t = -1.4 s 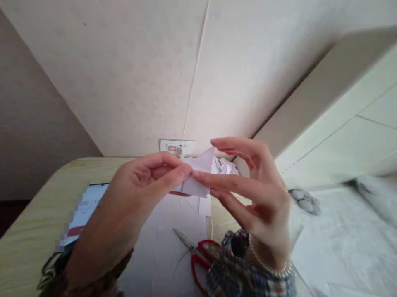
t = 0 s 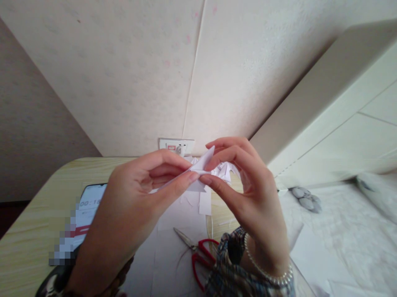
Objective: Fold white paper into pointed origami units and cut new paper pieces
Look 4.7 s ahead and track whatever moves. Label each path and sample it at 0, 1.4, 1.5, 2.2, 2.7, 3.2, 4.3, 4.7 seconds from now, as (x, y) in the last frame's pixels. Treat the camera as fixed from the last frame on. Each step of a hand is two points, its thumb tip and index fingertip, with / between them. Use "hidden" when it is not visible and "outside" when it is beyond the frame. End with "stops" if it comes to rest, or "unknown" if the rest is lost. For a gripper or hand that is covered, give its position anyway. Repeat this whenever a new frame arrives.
white folded origami paper: (198, 167) (201, 162) (202, 162) (198, 161) (192, 170) (190, 176) (193, 183) (195, 183)
left hand: (198, 173)/(201, 174) (194, 165)/(195, 164) (195, 166)/(196, 165) (198, 167)/(198, 164) (201, 173)/(203, 166) (200, 179)/(198, 174) (199, 174)/(200, 180) (201, 182)/(199, 175)
right hand: (200, 173)/(208, 173) (202, 172)/(208, 177) (203, 172)/(209, 176) (204, 173)/(206, 176) (204, 171)/(208, 174) (202, 174)/(208, 186) (207, 177)/(210, 194) (209, 170)/(211, 187)

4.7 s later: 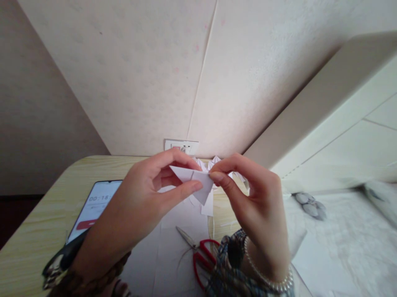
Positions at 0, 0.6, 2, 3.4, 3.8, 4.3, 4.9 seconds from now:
left hand: (203, 181)/(202, 174) (201, 177)/(198, 169) (205, 184)/(202, 160) (199, 176)/(200, 162) (203, 177)/(203, 158) (205, 175)/(196, 149) (202, 174)/(195, 148)
right hand: (210, 170)/(212, 185) (209, 169)/(208, 178) (216, 166)/(215, 183) (206, 170)/(206, 181) (208, 171)/(211, 186) (212, 170)/(214, 186) (207, 172)/(211, 187)

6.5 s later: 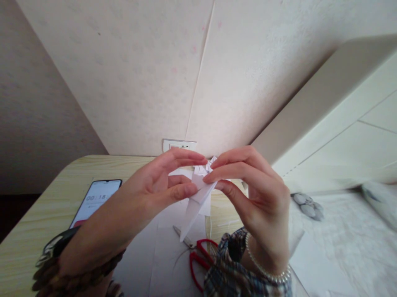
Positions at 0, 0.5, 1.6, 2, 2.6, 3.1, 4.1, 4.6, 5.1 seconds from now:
white folded origami paper: (200, 191) (198, 180) (199, 180) (197, 173) (196, 182) (206, 175) (198, 180) stops
left hand: (205, 181)/(207, 164) (206, 179)/(205, 173) (198, 183)/(196, 173) (201, 173)/(198, 178) (200, 176)/(195, 189) (201, 184)/(201, 181) (207, 193)/(211, 167) (202, 192)/(201, 164) (203, 191)/(194, 171)
right hand: (211, 178)/(204, 186) (211, 171)/(203, 173) (211, 169)/(215, 179) (212, 168)/(217, 184) (199, 172)/(203, 183) (209, 166)/(209, 173) (206, 177)/(214, 157) (207, 176)/(208, 170) (209, 176)/(211, 174)

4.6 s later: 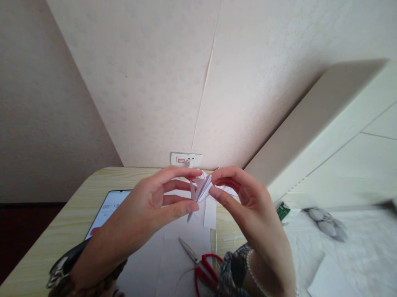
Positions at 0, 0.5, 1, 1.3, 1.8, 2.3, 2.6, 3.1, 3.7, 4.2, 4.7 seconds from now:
white folded origami paper: (200, 193) (199, 192) (195, 193) (196, 194) (196, 190) (195, 192) (196, 198) (195, 197) (190, 187) (191, 188) (197, 193)
left hand: (204, 202)/(203, 178) (204, 202)/(197, 183) (207, 198)/(193, 180) (210, 194)/(197, 175) (206, 193)/(193, 172) (204, 192)/(187, 176) (206, 196)/(191, 181) (197, 197)/(193, 183) (198, 192)/(185, 176) (199, 187)/(185, 172) (204, 196)/(188, 158)
right hand: (208, 188)/(209, 183) (210, 188)/(211, 186) (206, 191)/(209, 197) (206, 192)/(208, 198) (204, 191)/(207, 198) (200, 194)/(203, 202) (201, 191)/(217, 209) (210, 191)/(206, 205) (204, 191)/(203, 199) (198, 195)/(199, 197) (205, 191)/(206, 193)

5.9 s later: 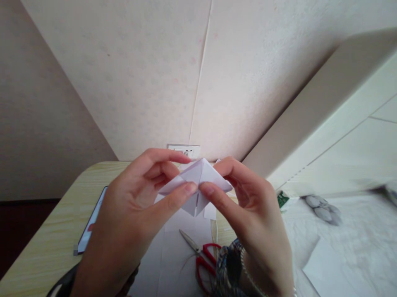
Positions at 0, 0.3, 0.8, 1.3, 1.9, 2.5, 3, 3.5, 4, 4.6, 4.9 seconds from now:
white folded origami paper: (197, 186) (198, 185) (194, 183) (189, 186) (191, 182) (190, 185) (188, 186) (187, 185) (188, 189) stops
left hand: (201, 176)/(191, 162) (201, 181)/(198, 184) (199, 175)/(200, 177) (195, 177)/(199, 181) (194, 184)/(195, 174) (194, 185)/(201, 174) (192, 186)/(200, 173) (191, 184)/(200, 174) (193, 186)/(203, 173) (196, 184)/(206, 178) (201, 184)/(208, 177)
right hand: (197, 183)/(206, 196) (198, 184)/(206, 195) (196, 185)/(201, 194) (200, 181)/(210, 199) (206, 176)/(204, 168) (207, 173)/(211, 173) (201, 181)/(209, 181) (204, 177)/(206, 174) (202, 176)/(205, 184) (205, 175)/(208, 184) (206, 174)/(209, 183)

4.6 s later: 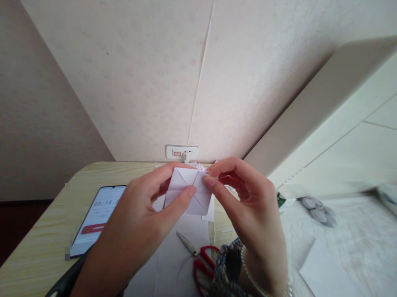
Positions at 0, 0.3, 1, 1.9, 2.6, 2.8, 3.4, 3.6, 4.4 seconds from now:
white folded origami paper: (189, 191) (189, 193) (187, 190) (185, 184) (188, 182) (187, 177) (187, 180) (186, 184) (192, 186)
left hand: (195, 186)/(205, 179) (200, 186)/(208, 179) (194, 185)/(202, 180) (191, 178)/(196, 179) (199, 188)/(195, 171) (190, 181)/(185, 166) (190, 183)/(185, 166) (193, 185)/(188, 170) (199, 186)/(190, 162)
right hand: (205, 176)/(208, 185) (205, 176)/(209, 184) (208, 173)/(211, 184) (205, 176)/(207, 185) (216, 172)/(216, 181) (213, 177)/(214, 181) (200, 184)/(203, 192) (199, 183)/(206, 195) (205, 182)/(208, 187)

